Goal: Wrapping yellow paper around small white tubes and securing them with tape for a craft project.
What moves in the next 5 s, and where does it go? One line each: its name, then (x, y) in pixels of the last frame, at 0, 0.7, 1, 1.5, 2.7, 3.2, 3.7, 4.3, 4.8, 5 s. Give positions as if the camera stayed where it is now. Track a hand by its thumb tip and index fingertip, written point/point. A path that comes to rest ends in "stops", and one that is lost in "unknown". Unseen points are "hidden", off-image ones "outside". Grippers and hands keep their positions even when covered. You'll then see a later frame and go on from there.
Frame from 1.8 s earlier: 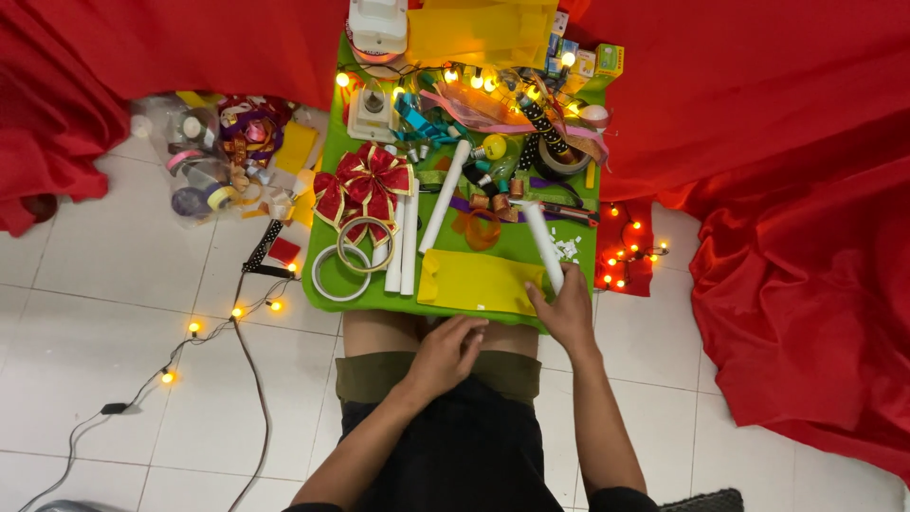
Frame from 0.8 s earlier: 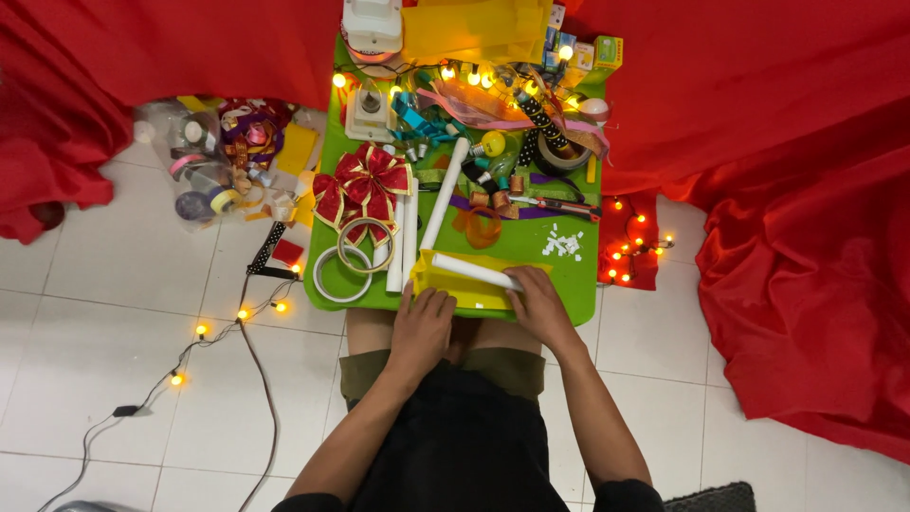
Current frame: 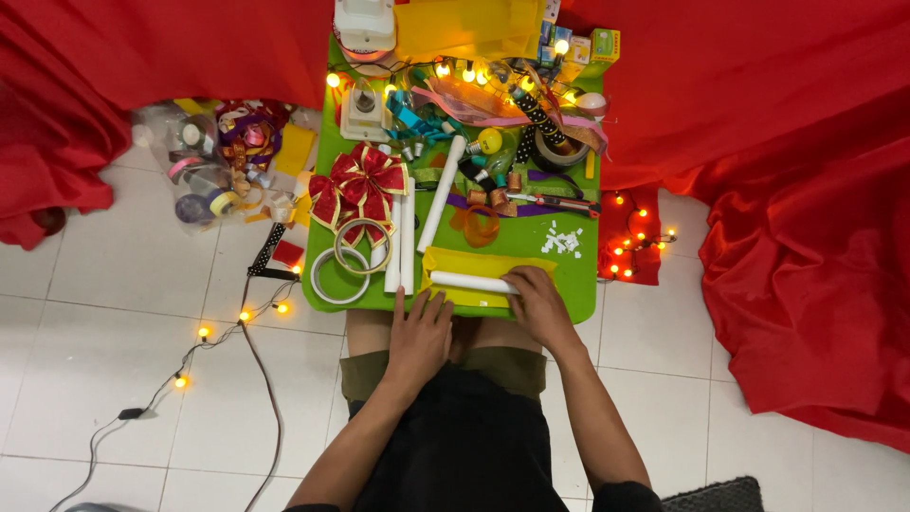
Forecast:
white tube: (479, 283) (485, 288) (494, 289) (491, 292) (484, 297) stops
left hand: (447, 321)/(449, 303) (456, 293)/(470, 281) (455, 294)/(469, 284) (455, 298)/(468, 289) (445, 299)/(458, 291) (447, 298)/(457, 294) stops
right hand: (514, 299)/(504, 280) (522, 306)/(511, 279) (556, 291)/(557, 271) (550, 292)/(550, 279) (521, 306)/(510, 296) (518, 306)/(508, 297) (517, 306)/(509, 299) (517, 310)/(508, 302) stops

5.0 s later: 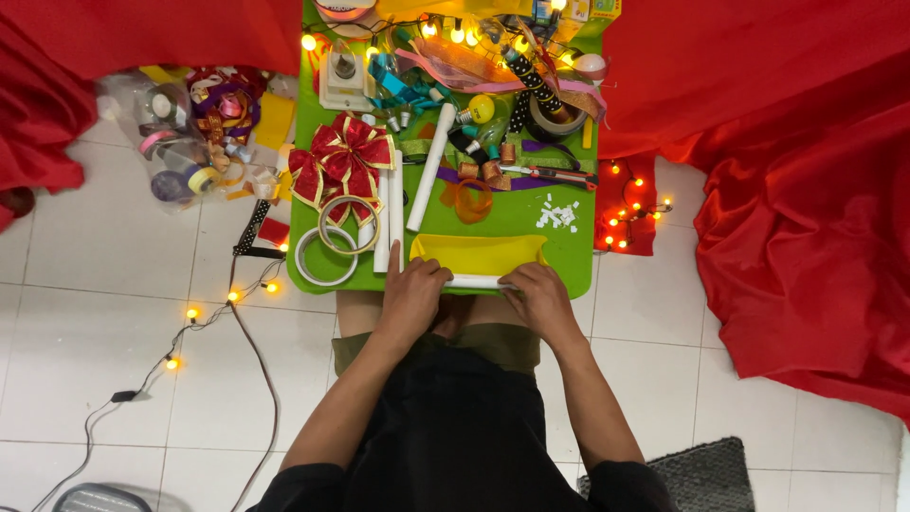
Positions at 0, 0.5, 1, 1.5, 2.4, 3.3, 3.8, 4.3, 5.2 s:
white tube: (473, 282) (476, 277) (476, 266) (473, 264) (481, 267) (500, 258) (495, 271) (492, 272) (522, 270)
yellow paper sheet: (476, 262) (477, 257) (477, 249) (479, 248) (482, 251) (508, 261) (491, 263) (483, 262) (517, 255)
left hand: (435, 284)/(445, 280) (436, 280)/(447, 276) (454, 272)/(456, 255) (458, 268)/(459, 261) (458, 272)/(461, 263) (483, 289)/(485, 264) (498, 306)/(488, 279) (498, 302)/(488, 279) (450, 296)/(449, 285)
right hand: (507, 292)/(501, 286) (510, 289)/(501, 279) (513, 277)/(503, 268) (475, 281)/(475, 255) (508, 276)/(504, 265) (549, 277)/(564, 255) (516, 272)/(529, 245) (505, 279)/(499, 255) (548, 265)/(552, 247)

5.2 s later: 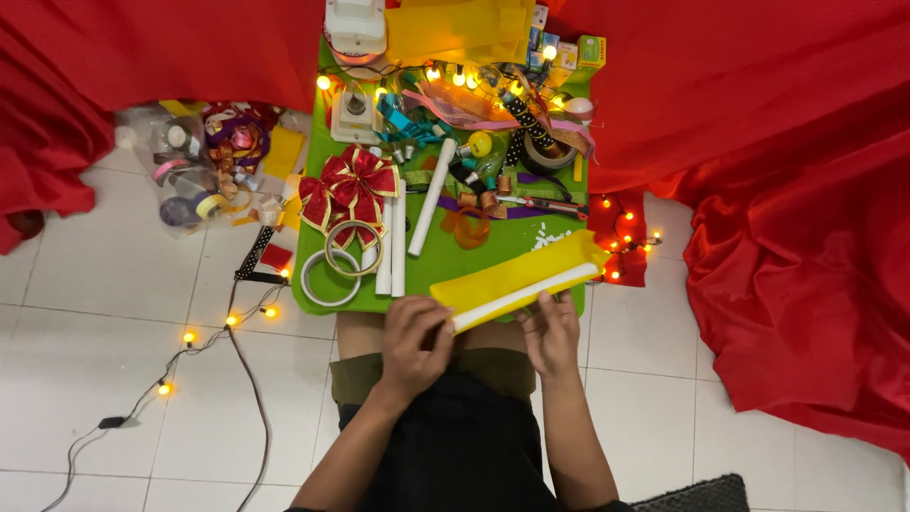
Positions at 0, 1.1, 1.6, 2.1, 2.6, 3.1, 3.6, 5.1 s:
white tube: (520, 297) (488, 299) (476, 301) (472, 300) (469, 299) (474, 300) (475, 300) hidden
yellow paper sheet: (516, 283) (488, 284) (478, 285) (473, 286) (469, 289) (474, 294) (474, 301) (465, 285)
left hand: (454, 319)/(453, 309) (456, 296)/(450, 283) (438, 293)/(431, 279) (424, 290)/(419, 278) (408, 286)/(406, 273) (407, 286)/(405, 271) (413, 288)/(411, 279) (446, 294)/(441, 279)
right hand: (545, 294)/(548, 277) (516, 305)/(523, 291) (519, 308)/(523, 284) (524, 307)/(523, 286) (542, 303)/(532, 288) (548, 300)/(538, 288) (546, 293)/(535, 292) (509, 317)/(516, 303)

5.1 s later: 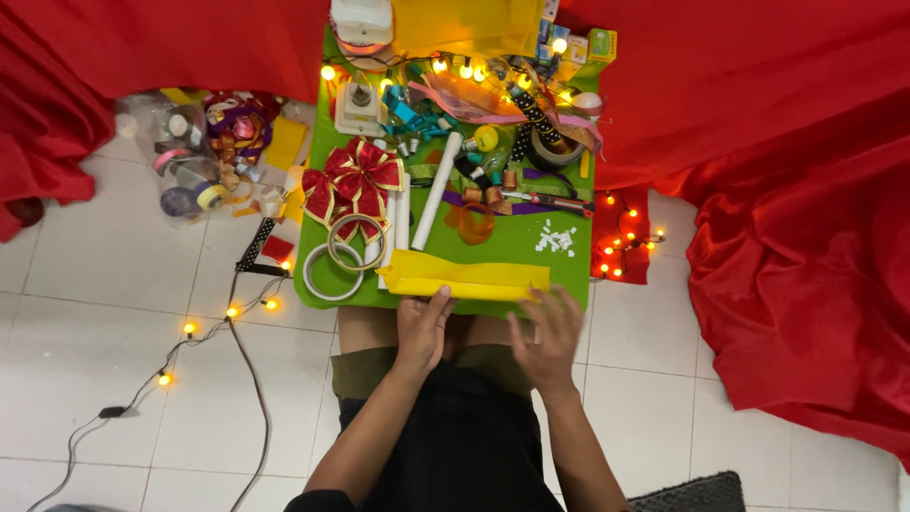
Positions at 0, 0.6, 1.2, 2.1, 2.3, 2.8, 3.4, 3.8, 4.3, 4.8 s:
yellow paper sheet: (466, 280) (484, 283) (483, 280) (488, 291) stops
left hand: (447, 289)/(442, 274) (479, 334)/(472, 316) (480, 311)/(489, 312) (473, 307)/(489, 302) (474, 305)/(492, 298) (475, 302)/(490, 300) (477, 298)/(489, 300) (460, 305)/(474, 295) (444, 302)/(458, 294) (442, 301)/(451, 291)
right hand: (510, 313)/(518, 299) (517, 290)/(506, 283) (510, 292)/(502, 289) (507, 315)/(502, 298) (513, 294)/(505, 276) (506, 280)/(504, 279) (498, 310)/(490, 291) (503, 311)/(495, 298) (510, 312)/(502, 299) (525, 309)/(520, 296)

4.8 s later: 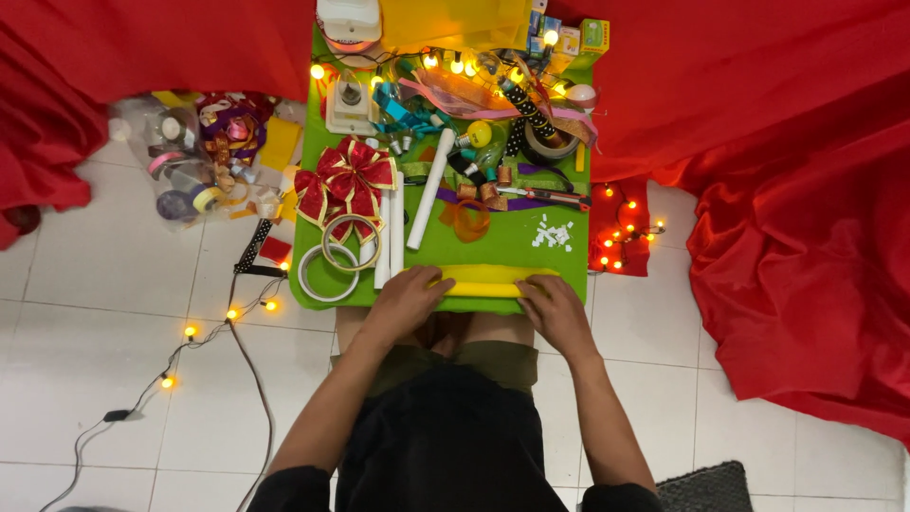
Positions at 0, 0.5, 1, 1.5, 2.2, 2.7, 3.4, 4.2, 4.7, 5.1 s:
left hand: (439, 294)/(448, 283) (431, 296)/(444, 283) (412, 296)/(441, 271) (409, 289)/(432, 274) (450, 295)/(464, 281) (445, 294)/(462, 282) (450, 293)/(447, 283) (448, 293)/(437, 277) (440, 291)/(432, 276) (441, 287)/(430, 271)
right hand: (523, 299)/(518, 287) (523, 299)/(520, 286) (524, 299)/(520, 285) (524, 298)/(520, 285) (520, 299)/(518, 283) (473, 295)/(464, 280) (513, 300)/(509, 286) (515, 296)/(521, 282) (524, 296)/(528, 280) (522, 293)/(527, 278)

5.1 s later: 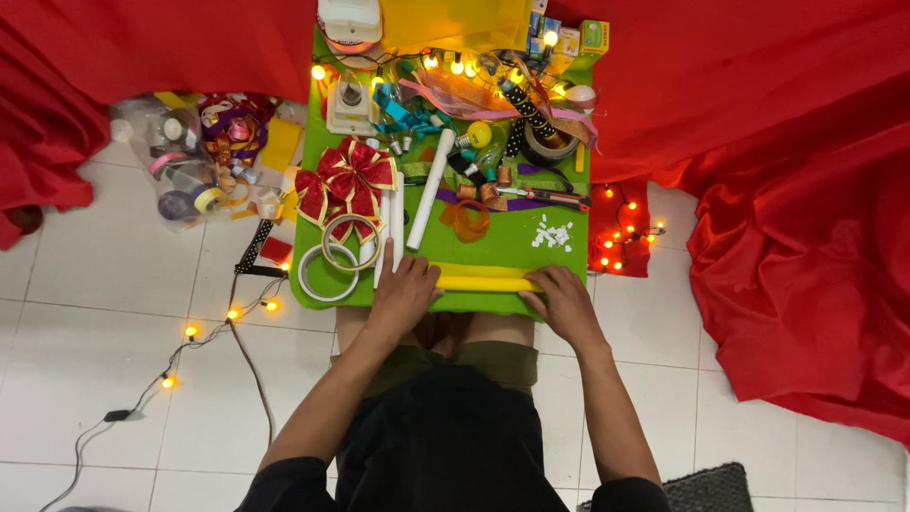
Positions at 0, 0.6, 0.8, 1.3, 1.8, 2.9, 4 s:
left hand: (441, 288)/(431, 272) (441, 292)/(430, 271) (441, 292)/(431, 270) (441, 286)/(429, 265) (441, 281)/(428, 265) (476, 268)/(489, 265) (454, 315)/(458, 290)
right hand: (523, 294)/(528, 279) (524, 298)/(528, 282) (524, 296)/(529, 279) (525, 292)/(528, 278) (526, 287)/(533, 276) (546, 286)/(561, 267) (515, 290)/(508, 270)

